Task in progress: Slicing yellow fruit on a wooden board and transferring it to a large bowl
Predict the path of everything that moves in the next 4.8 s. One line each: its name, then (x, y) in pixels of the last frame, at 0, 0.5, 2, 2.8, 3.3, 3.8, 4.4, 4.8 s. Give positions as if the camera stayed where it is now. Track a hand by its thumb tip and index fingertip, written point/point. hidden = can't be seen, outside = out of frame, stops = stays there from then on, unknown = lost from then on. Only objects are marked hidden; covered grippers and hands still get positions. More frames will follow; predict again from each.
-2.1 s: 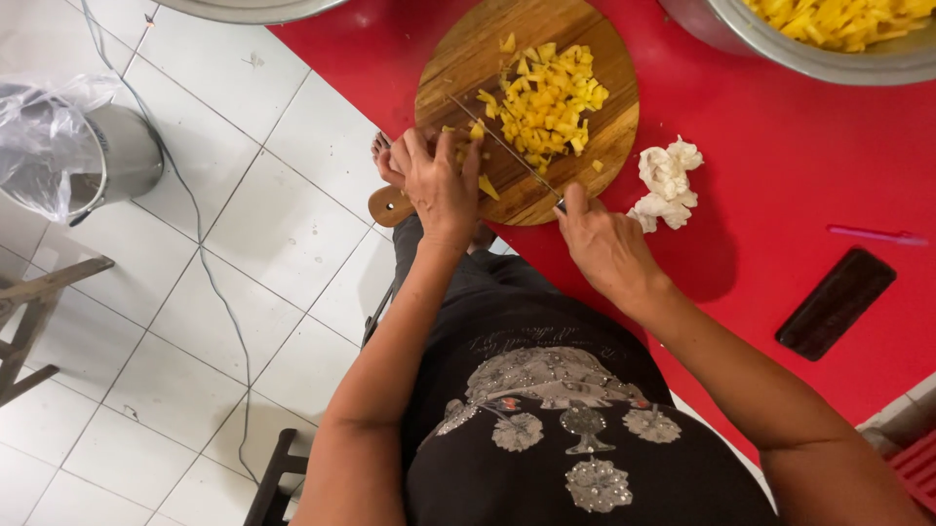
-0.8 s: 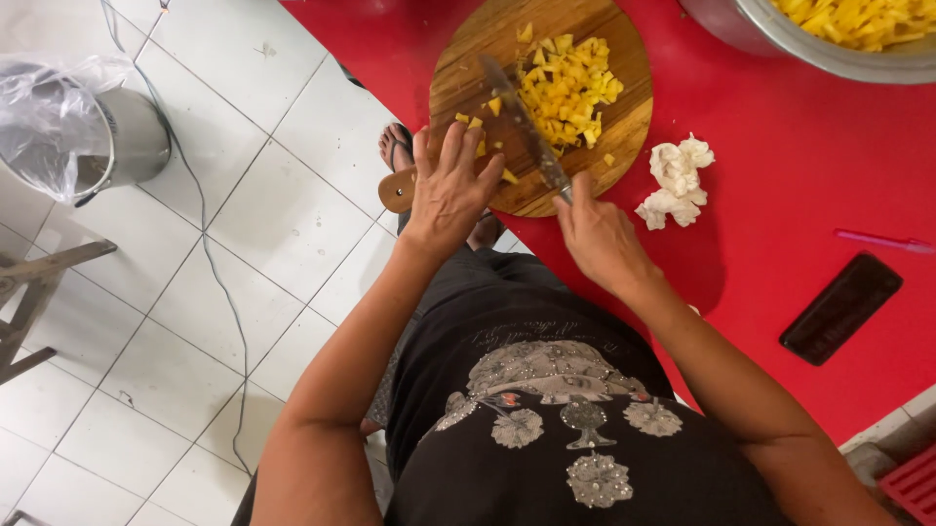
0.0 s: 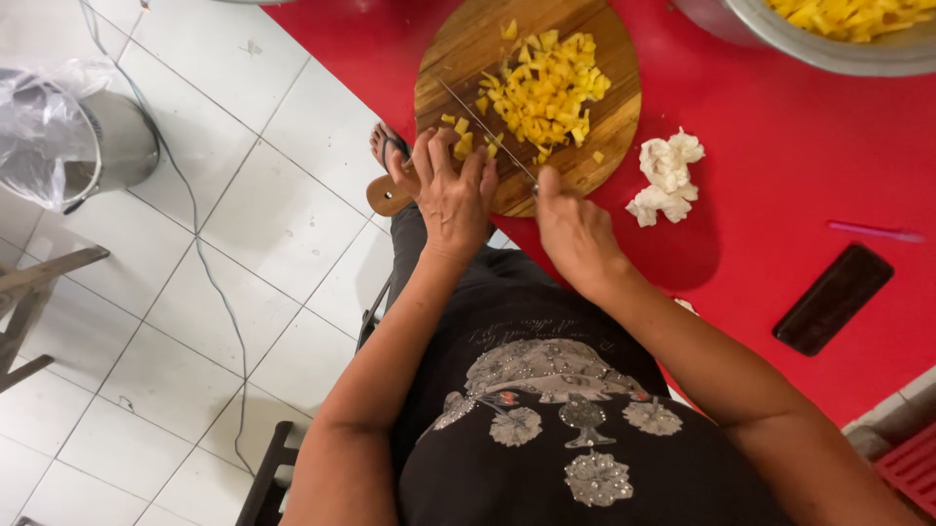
kitchen knife: (512, 156) (523, 161) (531, 166) (526, 162) (511, 141) (523, 165) (521, 164) (505, 142)
left hand: (492, 156)/(480, 155) (496, 150)/(478, 140) (494, 155)/(486, 154) (491, 142)/(479, 126) (480, 139)/(474, 107) (478, 136)/(468, 107) stops
right hand: (542, 201)/(551, 190) (544, 214)/(560, 209) (552, 222)/(565, 213) (546, 215)/(559, 202) (541, 193)/(546, 191) (550, 220)/(563, 208) (555, 220)/(563, 210) (540, 194)/(542, 187)

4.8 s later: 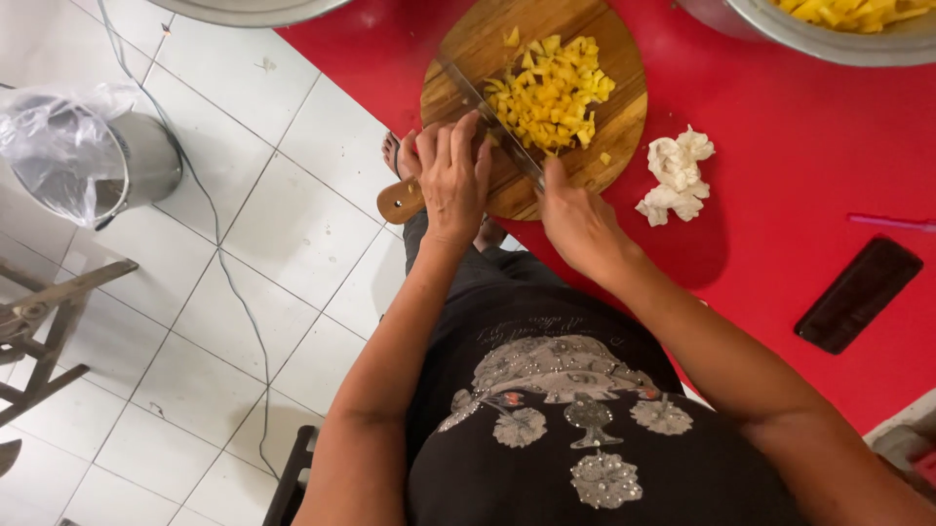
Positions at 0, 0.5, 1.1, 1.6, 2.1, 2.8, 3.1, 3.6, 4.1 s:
kitchen knife: (512, 146) (516, 178) (533, 164) (517, 161) (509, 168) (506, 165) (508, 143) (512, 200) (515, 270)
round wooden cutting board: (532, 105) (532, 105) (532, 105) (532, 105) (532, 105) (532, 105) (532, 105) (535, 112) (487, 144)
pile of diced yellow fruit: (551, 94) (551, 94) (551, 94) (551, 94) (551, 94) (551, 94) (551, 94) (551, 98) (506, 114)
left hand: (483, 137)/(472, 111) (477, 135)/(458, 137) (494, 146)/(475, 145) (488, 139)/(473, 156) (461, 156)/(441, 157) (478, 150)/(469, 159) (477, 158)/(456, 171) (453, 219)/(424, 176) (413, 307)/(372, 304)
right hand: (548, 197)/(550, 190) (529, 229)/(541, 221) (555, 216)/(567, 208) (542, 184)/(556, 195) (531, 210)/(546, 206) (535, 210)/(546, 206) (531, 196)/(543, 186) (536, 237)/(551, 231) (578, 292)/(578, 273)

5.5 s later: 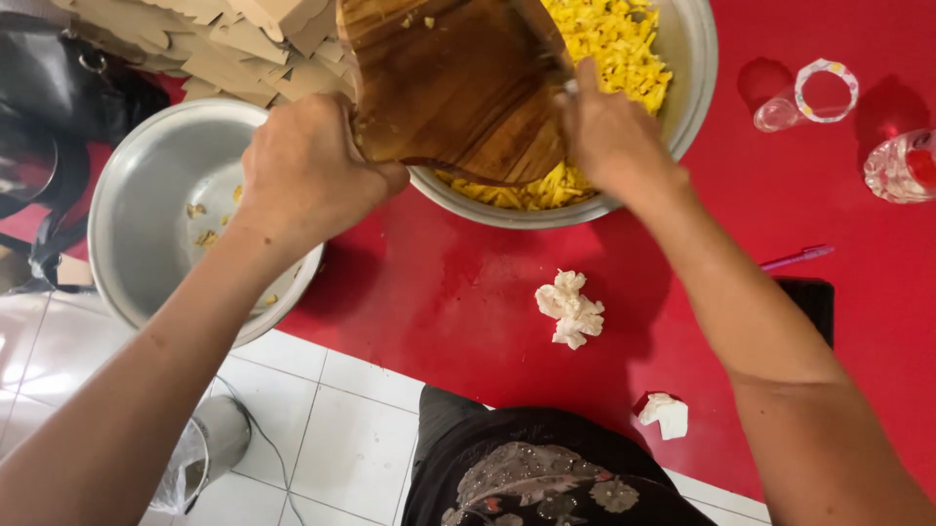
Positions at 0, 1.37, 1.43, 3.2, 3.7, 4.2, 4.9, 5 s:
kitchen knife: (550, 66) (633, 147) (634, 145) (642, 133) (639, 130) (661, 129) (683, 167) (676, 162)
round wooden cutting board: (456, 76) (440, 302) stops
left hand: (396, 166)/(356, 158) (396, 395)/(367, 388) (395, 389)/(369, 377) (491, 34)/(502, 33) unknown
right hand: (558, 96)/(579, 69) (650, 185)/(684, 178) (651, 184)/(684, 176) (662, 183)/(681, 185) (658, 181)/(679, 185) (676, 185)/(695, 184) (696, 220)/(713, 222) (694, 218)/(708, 218)

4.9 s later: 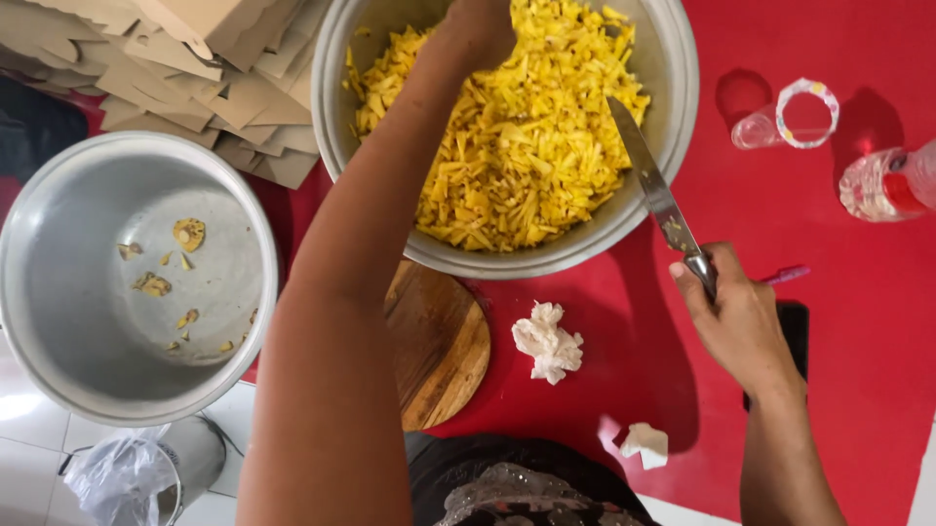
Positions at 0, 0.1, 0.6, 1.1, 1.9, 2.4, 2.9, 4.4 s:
kitchen knife: (664, 209) (656, 203) (657, 208) (659, 225) (654, 225) (639, 240) (606, 240) (606, 258)
handful of yellow fruit slices: hidden hidden hidden hidden hidden (417, 306) (387, 354) (379, 345)
left hand: (497, 26)/(506, 7) (503, 50)/(509, 25) (525, 77)/(539, 75) (526, 168)/(541, 158) (517, 139)/(542, 129) (428, 289)/(417, 281) (394, 292)/(379, 304) (405, 89)/(421, 76)
right hand: (679, 270)/(696, 268) (676, 267)/(691, 263) (674, 275)/(689, 268) (673, 282)/(690, 282) (664, 284)/(682, 285) (646, 294)/(666, 297) (622, 300)/(645, 298) (621, 313)/(639, 310)

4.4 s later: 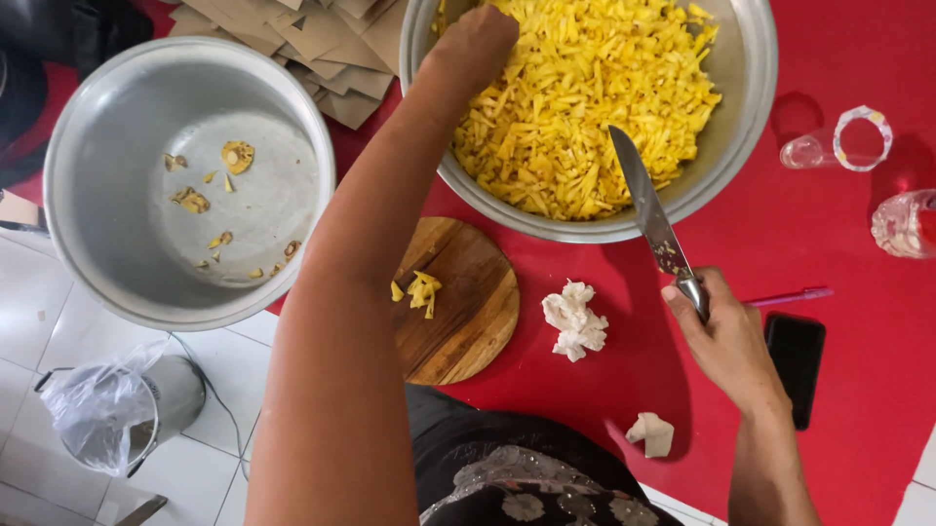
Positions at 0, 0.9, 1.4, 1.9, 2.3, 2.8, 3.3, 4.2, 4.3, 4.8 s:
kitchen knife: (661, 238) (658, 230) (552, 307) (512, 349) (508, 347) (511, 332) (504, 326) (506, 316) (514, 308) (501, 316)
handful of yellow fruit slices: (421, 291) (421, 291) (415, 290) (402, 294) (382, 296) (417, 286) (412, 281) (396, 283) stops
right hand: (670, 291)/(683, 294) (667, 289)/(682, 285) (577, 360)/(591, 352) (533, 389)/(550, 386) (527, 383)/(549, 389) (526, 369)/(547, 372) (520, 363)/(534, 362) (523, 354)/(538, 344) (525, 351)/(539, 343) (518, 353)/(531, 346)

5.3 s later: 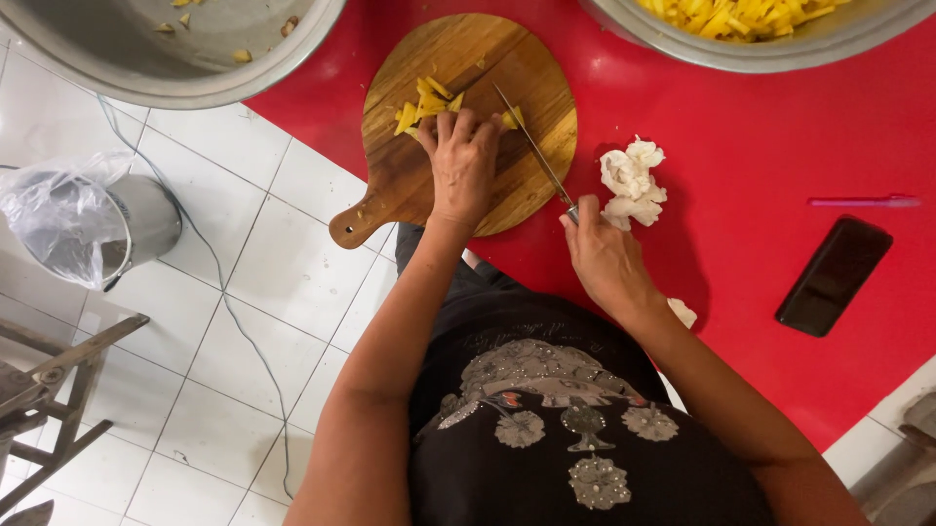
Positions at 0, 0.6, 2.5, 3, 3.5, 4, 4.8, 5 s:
kitchen knife: (548, 171) (520, 128) (835, 305) (536, 193) (518, 182) (543, 226) (552, 194) (547, 196)
left hand: (500, 124)/(493, 127) (490, 120)/(491, 124) (487, 164)/(468, 137) (487, 160)/(471, 159) (483, 154)/(476, 161) (460, 123)/(447, 123) (488, 158)/(467, 152) (486, 155)/(465, 151)
right hand: (560, 222)/(577, 219) (546, 189)/(557, 192) (695, 308)/(687, 306) (557, 244)/(575, 238) (544, 230)/(556, 232) (566, 272)/(582, 268) (572, 237)/(588, 233) (573, 236)/(591, 234)

